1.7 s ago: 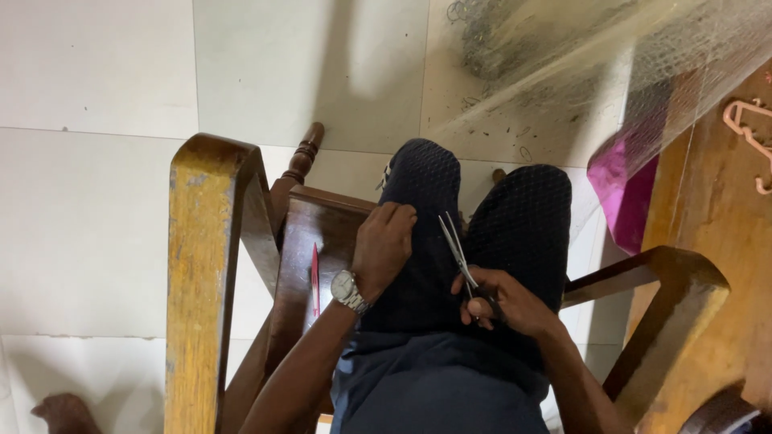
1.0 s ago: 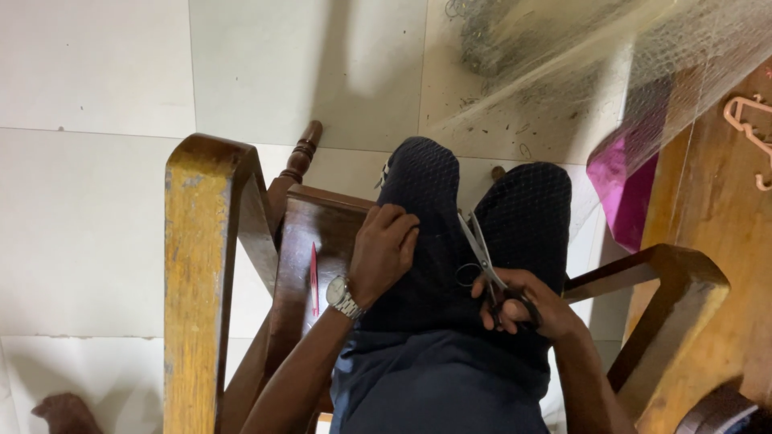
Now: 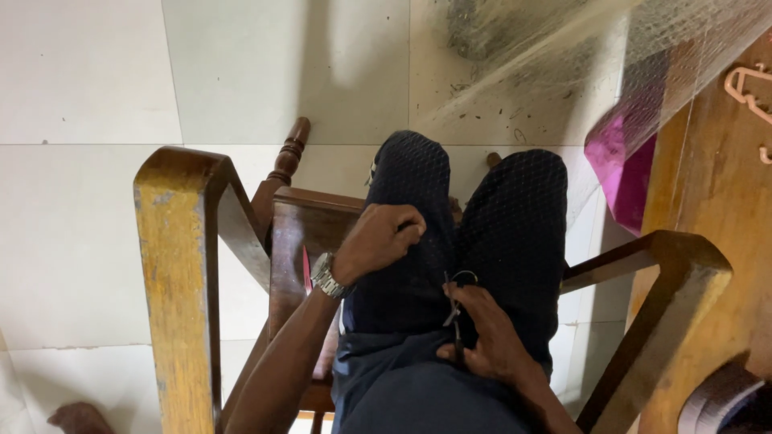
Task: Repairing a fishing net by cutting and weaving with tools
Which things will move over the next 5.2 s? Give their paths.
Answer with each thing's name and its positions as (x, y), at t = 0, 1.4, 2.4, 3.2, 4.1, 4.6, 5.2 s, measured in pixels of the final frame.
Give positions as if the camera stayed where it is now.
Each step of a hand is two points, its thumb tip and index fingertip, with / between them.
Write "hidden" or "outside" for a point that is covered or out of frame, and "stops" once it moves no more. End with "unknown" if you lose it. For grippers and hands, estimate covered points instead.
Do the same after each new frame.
black-handled metal scissors: (455, 316) (453, 322) (457, 320) (475, 304) (485, 284) (477, 276) (488, 275)
left hand: (418, 230)/(421, 236) (421, 237)/(421, 236) (429, 236)/(433, 240) (435, 239)/(437, 240) (436, 239)/(436, 238) (435, 242)/(436, 243) (434, 245)/(434, 243)
right hand: (436, 350)/(444, 290) (436, 355)/(449, 297) (438, 353)/(452, 294) (455, 345)/(461, 289) (481, 324)/(474, 302) (475, 312)/(463, 285) (490, 315)/(479, 292)

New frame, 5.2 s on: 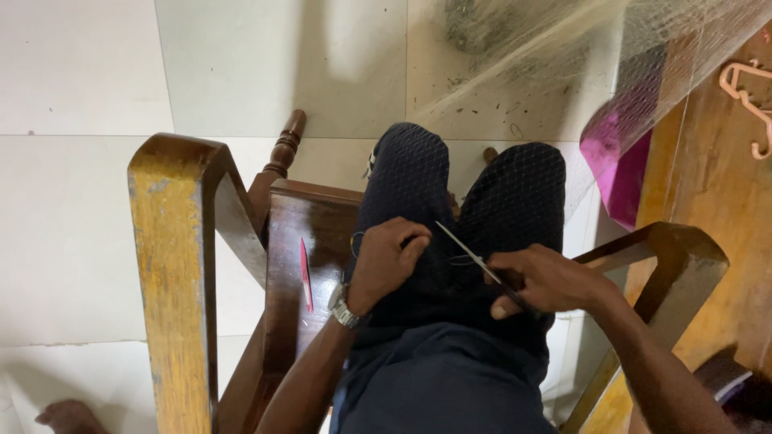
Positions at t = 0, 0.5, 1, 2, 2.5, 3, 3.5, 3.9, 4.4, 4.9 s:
black-handled metal scissors: (485, 268) (489, 290) (453, 288) (458, 289) (512, 280) (475, 288) (438, 287) (439, 289) (435, 273) (457, 314)
left hand: (430, 238)/(430, 236) (423, 218)/(429, 217) (425, 231)/(427, 230) (419, 217)/(420, 221) (421, 233)/(424, 227) (425, 223)/(418, 225) (415, 224)/(415, 228) (419, 221)/(411, 226) (417, 225)/(411, 231) (415, 218)/(416, 224)
right hand: (487, 308)/(476, 285) (499, 331)/(466, 310) (449, 316)/(432, 304) (453, 322)/(432, 299) (485, 329)/(485, 287) (465, 331)/(457, 304) (447, 314)/(418, 309) (442, 318)/(418, 309) (431, 294)/(414, 289) (454, 356)/(437, 331)

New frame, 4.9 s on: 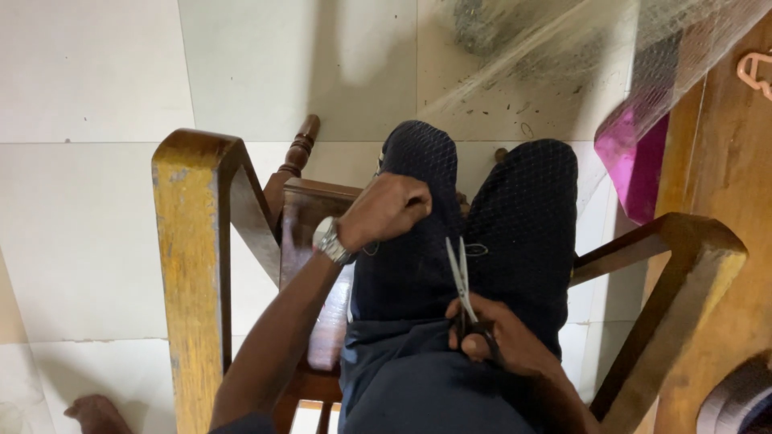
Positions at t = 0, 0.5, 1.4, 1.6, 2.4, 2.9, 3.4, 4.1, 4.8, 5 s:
black-handled metal scissors: (466, 300) (473, 256) (460, 282) (457, 282) (432, 280) (428, 272) (422, 258) (439, 268) (472, 252) (464, 261)
left hand: (424, 207)/(425, 213) (432, 210)/(426, 216) (426, 213)/(425, 216) (422, 213)/(422, 216) (409, 211)/(408, 217) (409, 207)/(408, 216) (410, 210)/(414, 210) (410, 212)/(413, 209) (380, 217)/(381, 210) (391, 227)/(387, 219)
right hand: (462, 340)/(446, 319) (502, 296)/(482, 258) (451, 327)/(445, 301) (449, 323)/(445, 301) (439, 310)/(418, 305) (435, 299)/(412, 298) (415, 284)/(405, 272) (422, 301)/(423, 276) (459, 299)/(463, 269) (466, 301)/(464, 277)

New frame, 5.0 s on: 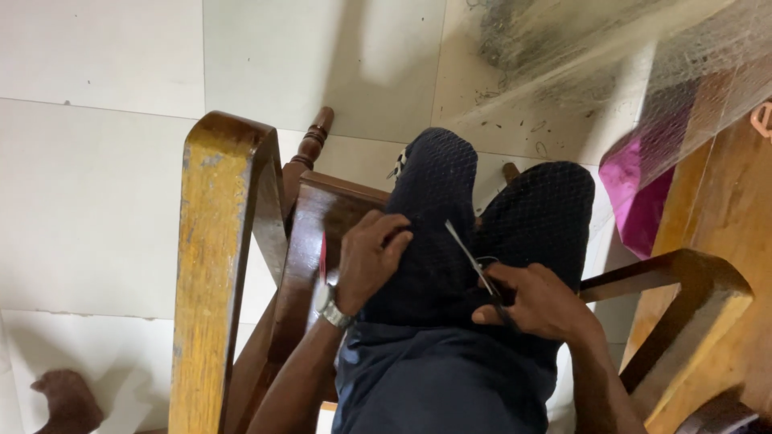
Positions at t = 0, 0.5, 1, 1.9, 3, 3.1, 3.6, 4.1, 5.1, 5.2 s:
black-handled metal scissors: (481, 272) (473, 275) (470, 275) (473, 259) (466, 257) (467, 257) (465, 260) (465, 258) (468, 254) (476, 259)
left hand: (411, 231)/(408, 222) (422, 255)/(417, 254) (421, 257)/(416, 257) stops
right hand: (481, 313)/(480, 288) (495, 302)/(486, 293) (496, 302)/(472, 281) (480, 297)/(467, 276) (472, 293)/(459, 271) (473, 293)/(460, 271) (468, 295)/(460, 271) (468, 294)/(461, 274) (469, 293)/(465, 275) (476, 298)/(472, 279)

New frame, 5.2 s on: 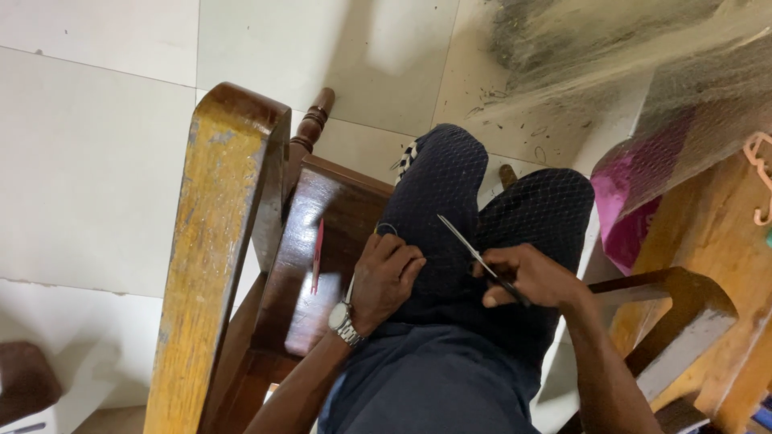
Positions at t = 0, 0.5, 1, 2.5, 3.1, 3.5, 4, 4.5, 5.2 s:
black-handled metal scissors: (481, 260) (492, 270) (478, 281) (497, 251) (398, 259) (372, 232) (397, 221) (402, 221) (407, 223)
left hand: (426, 256)/(419, 257) (430, 261)/(419, 264) (425, 220)/(433, 208) (434, 226)/(425, 216) (417, 249)/(432, 248) (396, 234)/(397, 219) (415, 223)/(407, 221) (421, 223)/(412, 222) (423, 226)/(411, 230)
right hand: (479, 299)/(475, 280) (486, 312)/(482, 295) (464, 316)/(459, 295) (465, 289)/(471, 253) (395, 320)/(403, 270) (451, 219)/(446, 214) (433, 221)/(432, 215) (443, 222)/(440, 219) (440, 223)/(440, 217)

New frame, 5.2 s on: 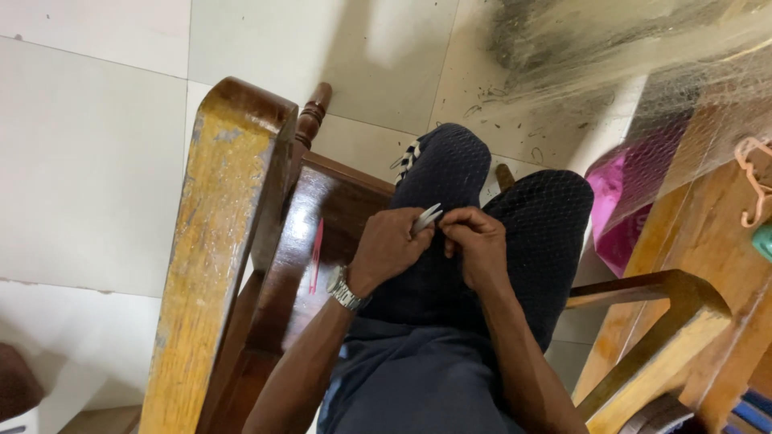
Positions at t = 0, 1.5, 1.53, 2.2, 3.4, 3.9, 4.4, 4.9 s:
black-handled metal scissors: (415, 227) (413, 232) (412, 232) (413, 233) (413, 233) (413, 230) (414, 228) (380, 229)
left hand: (432, 230)/(419, 233) (434, 232)/(427, 228) (433, 232)/(427, 227) (433, 234)/(428, 227) (434, 234)/(428, 230) (435, 233)/(429, 226) (433, 230)/(427, 222) (409, 216)/(422, 214)
right hand: (446, 227)/(447, 221) (443, 225)/(444, 228) (446, 225)/(446, 228) (453, 223)/(449, 225) (455, 231)/(452, 223) (456, 228)/(452, 224) (445, 228)/(443, 220) (451, 258)/(450, 244)

